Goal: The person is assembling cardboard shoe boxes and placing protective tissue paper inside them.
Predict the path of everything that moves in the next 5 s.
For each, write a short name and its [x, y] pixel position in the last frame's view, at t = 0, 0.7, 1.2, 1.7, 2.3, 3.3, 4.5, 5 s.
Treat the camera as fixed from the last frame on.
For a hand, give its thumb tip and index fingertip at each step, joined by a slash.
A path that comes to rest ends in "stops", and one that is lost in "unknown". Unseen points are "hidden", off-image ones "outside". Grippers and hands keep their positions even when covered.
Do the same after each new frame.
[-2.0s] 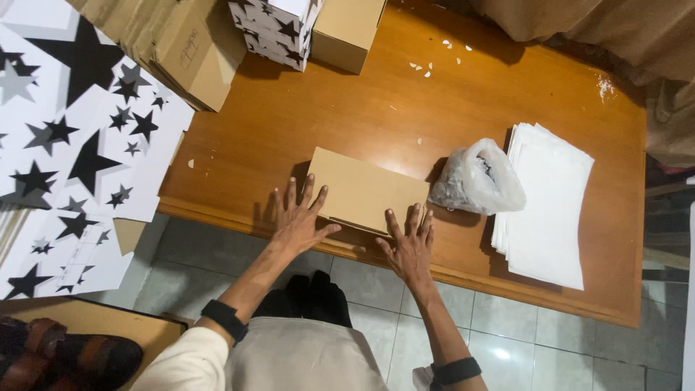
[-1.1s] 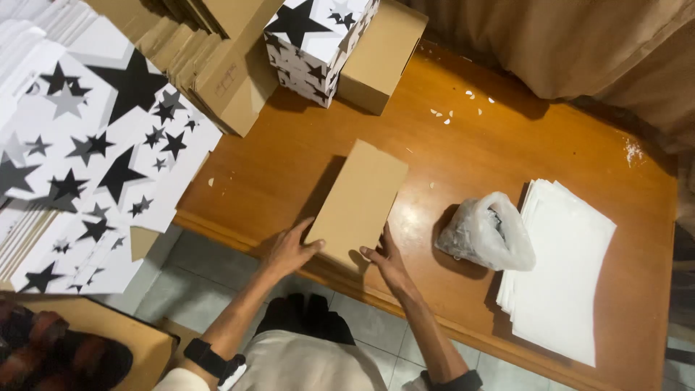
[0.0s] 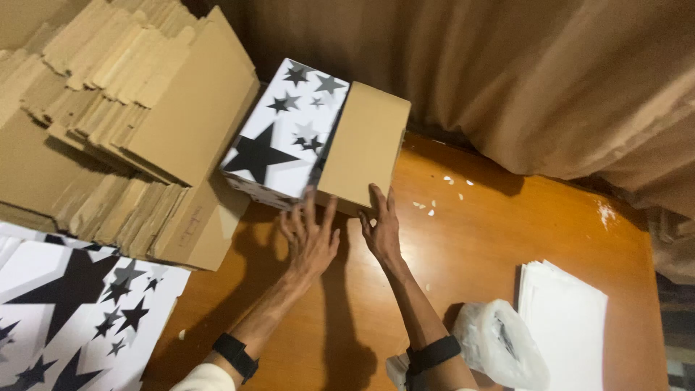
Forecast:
plain brown shoe box: [365, 147] [366, 149] [377, 172] stops
star-patterned shoe box: [71, 326] [71, 326] [71, 326] [71, 326] [113, 344] [350, 319] [379, 305] [381, 308]
left hand: [337, 234]/[330, 201] [324, 230]/[286, 196] [279, 327]/[247, 296] outside outside [289, 349]/[266, 331] [344, 290]/[330, 300] [341, 301]/[338, 299]
right hand: [361, 212]/[373, 184] [377, 209]/[386, 175] [282, 335]/[278, 303] outside/[146, 354] outside [469, 366]/[469, 343] [469, 325]/[470, 293] [460, 340]/[488, 290]

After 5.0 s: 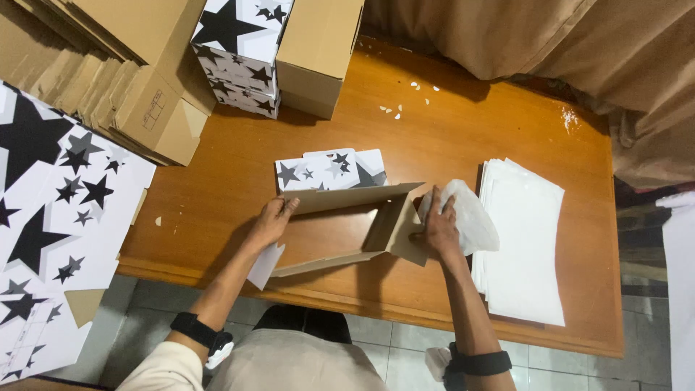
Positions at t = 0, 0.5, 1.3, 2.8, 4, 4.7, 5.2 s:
star-patterned shoe box: [342, 219] [332, 223] [341, 209] [344, 219] [339, 219] [359, 234] [353, 246]
left hand: [296, 200]/[296, 204] [288, 200]/[281, 189] [286, 246]/[272, 199] [298, 211]/[320, 176] [262, 209]/[262, 214] [263, 247]/[254, 233] [266, 262]/[247, 252]
right hand: [412, 239]/[439, 192] [398, 211]/[410, 191] [391, 234]/[384, 183] [402, 213]/[388, 186] [368, 286]/[362, 265] [367, 280]/[363, 271] [389, 311]/[396, 303]

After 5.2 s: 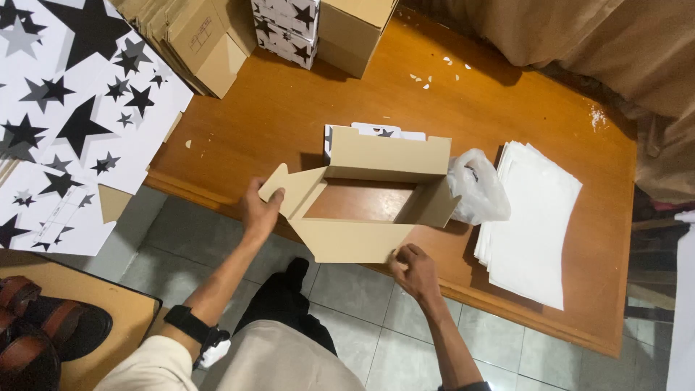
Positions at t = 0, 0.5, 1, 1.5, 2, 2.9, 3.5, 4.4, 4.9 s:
star-patterned shoe box: [364, 195] [366, 189] [370, 172] [365, 168] [360, 156] [340, 170] [340, 193] [353, 204] [344, 195]
left hand: [281, 191]/[265, 180] [320, 225]/[321, 184] [318, 195]/[310, 155] [302, 203]/[299, 153] [293, 195]/[299, 159] [308, 174]/[346, 158] [327, 208]/[347, 191] [293, 186]/[303, 162] [305, 190]/[316, 163]
right hand: [388, 262]/[396, 259] [388, 238]/[414, 199] [384, 232]/[387, 207] [378, 218]/[399, 206] [375, 209]/[403, 181] [418, 238]/[417, 215] [375, 222]/[417, 190] [404, 229]/[417, 215] [388, 221]/[410, 190]

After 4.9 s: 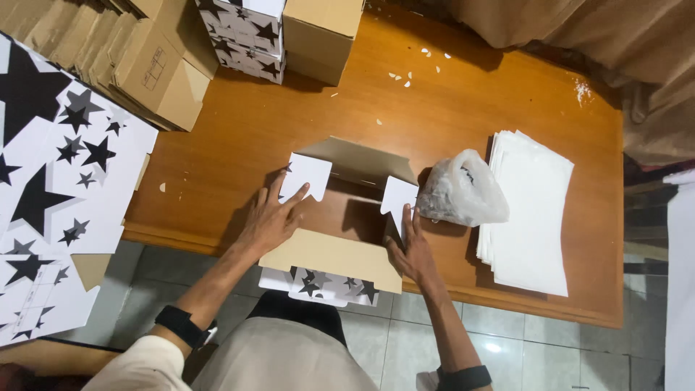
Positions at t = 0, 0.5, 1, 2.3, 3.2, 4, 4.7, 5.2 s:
left hand: [300, 218]/[307, 188] [293, 203]/[286, 164] [274, 180]/[272, 200] [343, 238]/[339, 208] [346, 254]/[344, 221] [294, 221]/[293, 196] [311, 239]/[303, 204] [303, 247]/[304, 196]
right hand: [390, 237]/[410, 202] [403, 254]/[407, 212] [390, 222]/[403, 211] [364, 247]/[384, 218] [355, 247]/[372, 214] [318, 259]/[327, 220] [325, 253]/[331, 209] [378, 205]/[395, 169]

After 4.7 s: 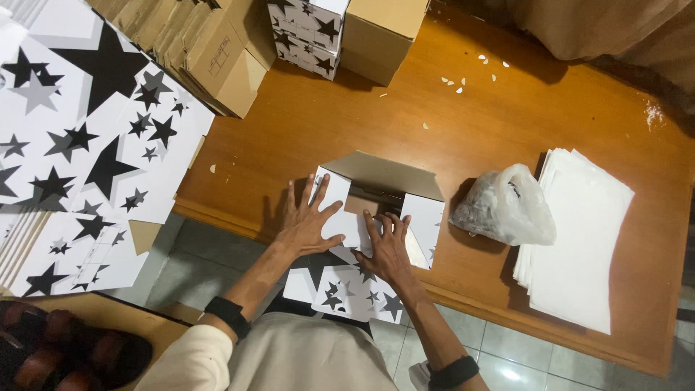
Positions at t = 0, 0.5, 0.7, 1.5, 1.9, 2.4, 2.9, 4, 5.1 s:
star-patterned shoe box: [369, 226] [378, 231] [381, 228] [384, 228] [408, 216] [407, 214] [395, 220] [385, 190] [390, 182]
left hand: [343, 240]/[339, 204] [334, 247]/[341, 196] [336, 250]/[344, 201] [348, 212]/[321, 172] [288, 192]/[290, 163] [316, 247]/[320, 212] [328, 229]/[320, 206] [332, 177]/[320, 180] [327, 234]/[337, 225]
right hand: [355, 256]/[366, 213] [417, 217]/[438, 181] [403, 229]/[415, 225] [427, 218]/[464, 203] [503, 264]/[491, 233] [437, 283]/[439, 274] [443, 261]/[454, 245] [444, 204]/[448, 209] [400, 246]/[396, 238]

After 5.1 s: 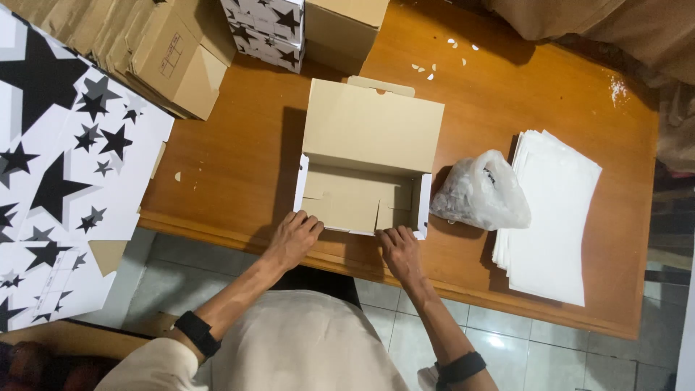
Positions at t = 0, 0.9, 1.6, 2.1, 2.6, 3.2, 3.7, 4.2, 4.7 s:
white tissue paper sheet: [552, 217] [552, 217] [552, 217] [552, 217] [534, 224] [536, 224] [590, 266] [432, 195] [372, 205]
left hand: [309, 235]/[318, 225] [322, 232]/[320, 215] [327, 235]/[332, 214] [437, 290]/[441, 274] [485, 267]/[464, 235] [474, 254]/[460, 253] [535, 251]/[506, 241] [377, 207]/[373, 197] [330, 206]/[318, 173]
right hand: [383, 240]/[378, 233] [397, 248]/[397, 226] [484, 221]/[485, 214] [538, 289]/[544, 286] [534, 275]/[543, 275] [545, 276]/[548, 278] [622, 280]/[606, 280] [499, 220]/[469, 201] [405, 213]/[437, 174]

